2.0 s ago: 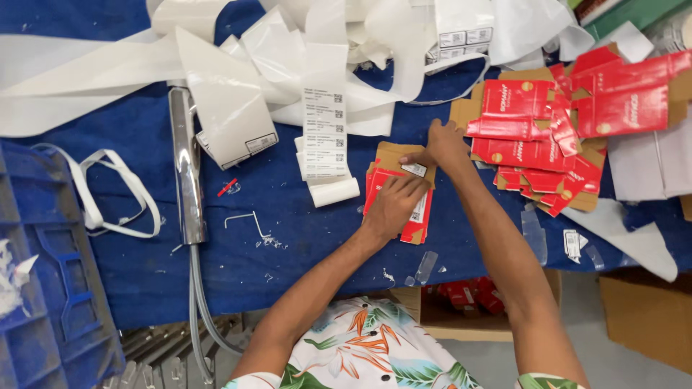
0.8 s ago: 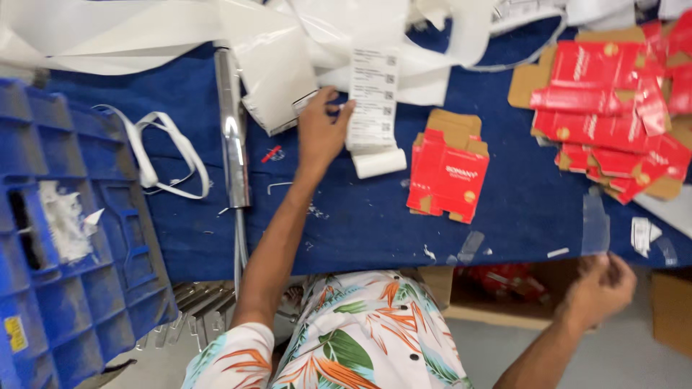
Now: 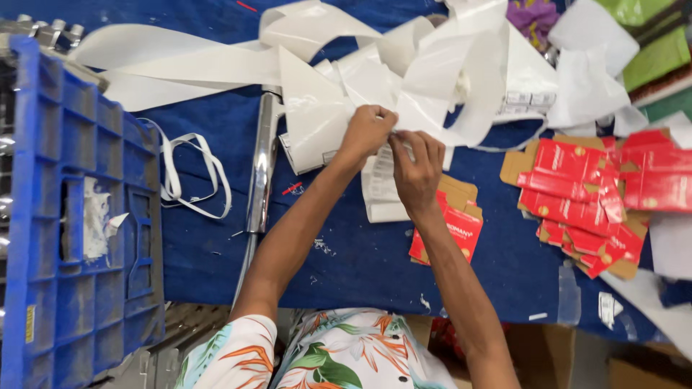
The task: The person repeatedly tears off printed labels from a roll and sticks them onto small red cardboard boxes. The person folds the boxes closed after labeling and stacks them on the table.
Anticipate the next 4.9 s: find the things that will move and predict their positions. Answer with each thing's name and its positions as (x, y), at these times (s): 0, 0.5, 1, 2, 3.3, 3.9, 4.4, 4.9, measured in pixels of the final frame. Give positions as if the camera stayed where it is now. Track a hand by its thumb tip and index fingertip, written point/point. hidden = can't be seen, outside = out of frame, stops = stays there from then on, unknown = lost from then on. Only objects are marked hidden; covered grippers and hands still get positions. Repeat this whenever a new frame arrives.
long white QR label: hidden hidden (410, 141) (440, 224) (437, 214) (437, 214) hidden hidden
small white barcode label: hidden hidden hidden hidden (336, 158) (348, 165) (474, 203) (444, 193)
left hand: (394, 117)/(392, 126) (402, 119)/(404, 127) (409, 117)/(409, 125) (431, 269)/(432, 258) (333, 146)/(323, 135) (322, 128)/(296, 117) (443, 215)/(444, 190) (437, 214)/(442, 197)
right hand: (391, 143)/(393, 135) (405, 142)/(408, 131) (404, 142)/(407, 137) (441, 206)/(472, 205) (341, 163)/(339, 145) (355, 174)/(355, 168) (475, 196)/(479, 196) (435, 189)/(461, 164)

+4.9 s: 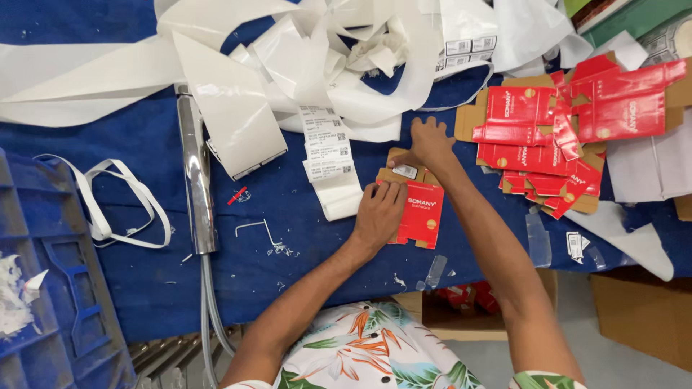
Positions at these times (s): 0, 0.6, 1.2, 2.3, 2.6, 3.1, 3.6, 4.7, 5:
flat red cardboard box: (414, 202) (454, 216) hidden hidden hidden hidden hidden hidden hidden
small white barcode label: (404, 171) (456, 186) hidden hidden hidden hidden hidden hidden hidden
long white QR label: hidden hidden hidden (341, 141) (327, 142) (410, 163) (431, 204) (422, 213) (422, 213)
left hand: (399, 201)/(400, 182) (443, 201)/(454, 188) (258, 179)/(243, 167) (334, 113)/(329, 115) (323, 123)/(330, 129) (300, 102)/(273, 85) (410, 236)/(414, 210) (237, 158)/(231, 161) (226, 158)/(235, 176)
right hand: (394, 170)/(415, 135) (465, 230)/(477, 213) (552, 305)/(552, 313) (345, 172)/(346, 163) (325, 152)/(323, 136) (414, 160)/(420, 150) (425, 196)/(450, 190) (274, 188)/(270, 163) (243, 187)/(230, 172)

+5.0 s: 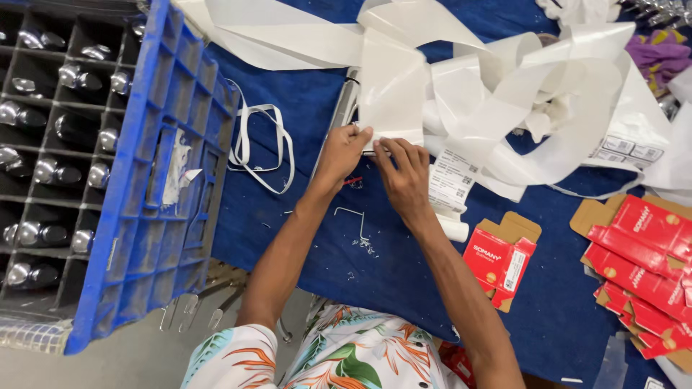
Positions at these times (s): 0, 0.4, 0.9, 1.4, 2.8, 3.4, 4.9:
flat red cardboard box: (501, 259) (501, 259) (501, 259) (501, 259) (530, 356) outside hidden
long white QR label: (515, 270) (515, 270) (515, 270) (515, 270) (557, 372) outside hidden
small white barcode label: hidden hidden (507, 217) (517, 228) (571, 346) outside hidden
left hand: (370, 129)/(366, 147) (373, 129)/(372, 142) (454, 204)/(457, 193) (518, 269)/(528, 254) (556, 328)/(546, 320) (448, 248)/(448, 243) (472, 257)/(467, 250)
right hand: (375, 159)/(377, 141) (380, 161)/(381, 149) (516, 220)/(516, 216) (518, 225)/(522, 222) (585, 346)/(591, 332) outside (524, 242)/(526, 243)

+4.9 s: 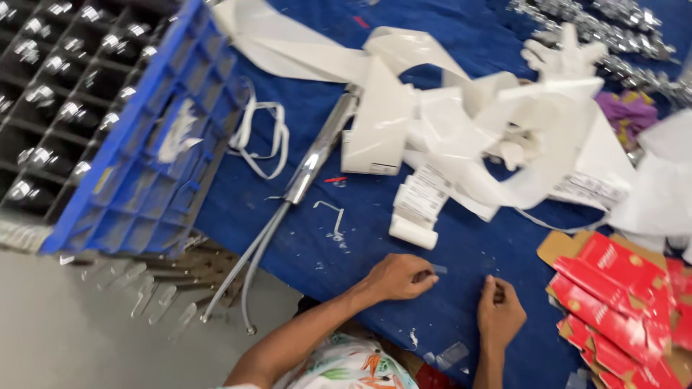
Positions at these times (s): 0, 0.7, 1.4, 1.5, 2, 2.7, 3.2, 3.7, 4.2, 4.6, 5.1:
flat red cardboard box: hidden hidden hidden hidden (548, 316) (465, 297) (453, 299) (442, 301) (442, 301) hidden hidden
flat red cardboard box: (605, 260) (605, 260) (605, 260) (605, 260) (579, 272) (599, 335) (500, 288) (485, 272) (475, 283) (443, 298) (460, 293)
flat red cardboard box: hidden hidden hidden hidden (586, 314) (547, 370) (470, 336) (506, 327) (529, 308) (510, 320) (462, 337)
wide roll of small barcode labels: (373, 151) (361, 132) (360, 147) stops
left hand: (434, 280)/(430, 274) (353, 143)/(329, 114) (449, 308)/(458, 288) (489, 310)/(500, 280) (552, 293)/(548, 235) (478, 263)/(495, 250) (488, 272)/(485, 268) (462, 257)/(468, 252) (456, 251)/(465, 253) (479, 263)/(484, 273) (501, 300)/(493, 317)
right hand: (490, 278)/(493, 280) (484, 272)/(486, 278) (596, 349)/(605, 359) (642, 373)/(650, 385) (586, 328)/(608, 345) outside (509, 373)/(521, 366) (523, 381)/(531, 382) outside (579, 387)/outside (527, 331)/(532, 334)

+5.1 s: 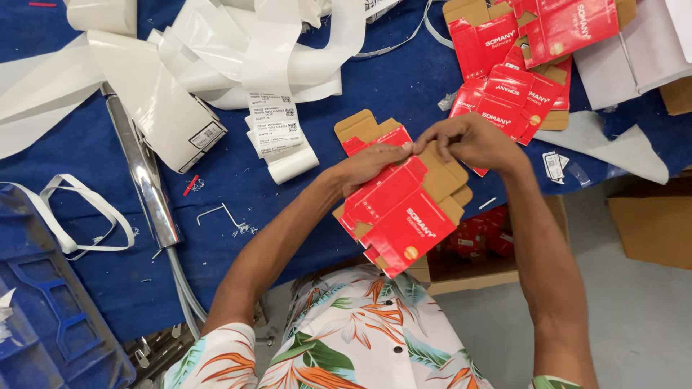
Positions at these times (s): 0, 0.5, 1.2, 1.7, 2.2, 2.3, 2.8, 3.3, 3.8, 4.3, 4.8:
flat red cardboard box: (405, 211) (398, 178) (375, 166) hidden hidden hidden hidden hidden hidden hidden hidden
flat red cardboard box: (571, 24) (571, 24) (581, 26) (386, 153) (387, 166) (387, 166) hidden hidden hidden hidden hidden
flat red cardboard box: (489, 117) (489, 117) (489, 117) (489, 117) (493, 106) (466, 107) (383, 163) hidden hidden hidden hidden
flat red cardboard box: (510, 90) (510, 90) (510, 90) (510, 90) (510, 90) (510, 90) (499, 127) (380, 150) (385, 147) stops
flat red box with white labels: hidden hidden hidden (555, 80) (555, 80) (555, 80) (555, 80) (555, 80) (528, 99) (501, 102) (381, 156)
left hand: (410, 154)/(418, 171) (375, 157)/(370, 146) (366, 190)/(346, 159) (374, 155)/(353, 130) (379, 163)/(353, 134) (384, 156)/(367, 133) (377, 171)/(351, 137) (343, 161)/(328, 148) (367, 161)/(336, 138) (375, 147)/(352, 124) (352, 159)/(334, 142)
right hand: (448, 158)/(450, 159) (413, 180)/(416, 161) (545, 59)/(576, 59) (439, 128)/(445, 124) (464, 132)/(504, 117) (432, 152)/(449, 130) (489, 146)/(516, 146) (392, 172)/(424, 148) (497, 124)/(534, 132) (511, 134)/(527, 115) (410, 167)/(418, 161)

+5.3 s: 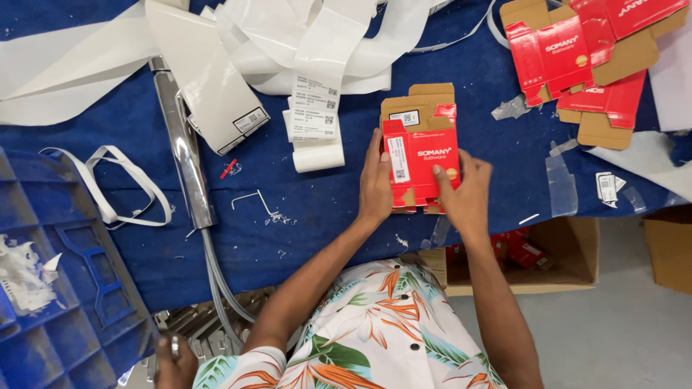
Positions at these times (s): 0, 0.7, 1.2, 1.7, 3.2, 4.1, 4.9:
flat red box with white labels: (419, 151) (627, 269) (580, 256) (596, 255) hidden hidden hidden
narrow roll of printed labels: (318, 155) (318, 155) (318, 155) (318, 155) (318, 155) (309, 166) (317, 153)
long white QR label: hidden hidden hidden hidden hidden (298, 93) (414, 107)
left hand: (385, 157)/(378, 133) (402, 169)/(403, 149) (403, 176)/(403, 159) (394, 180)/(395, 165) (339, 155)/(336, 145) (298, 69)/(299, 73) (292, 58)/(277, 49)
right hand: (439, 168)/(453, 153) (612, 289)/(629, 280) (588, 276)/(593, 262) (587, 267)/(585, 252) (540, 242)/(530, 237) (301, 97)/(298, 77) (416, 107)/(430, 88)

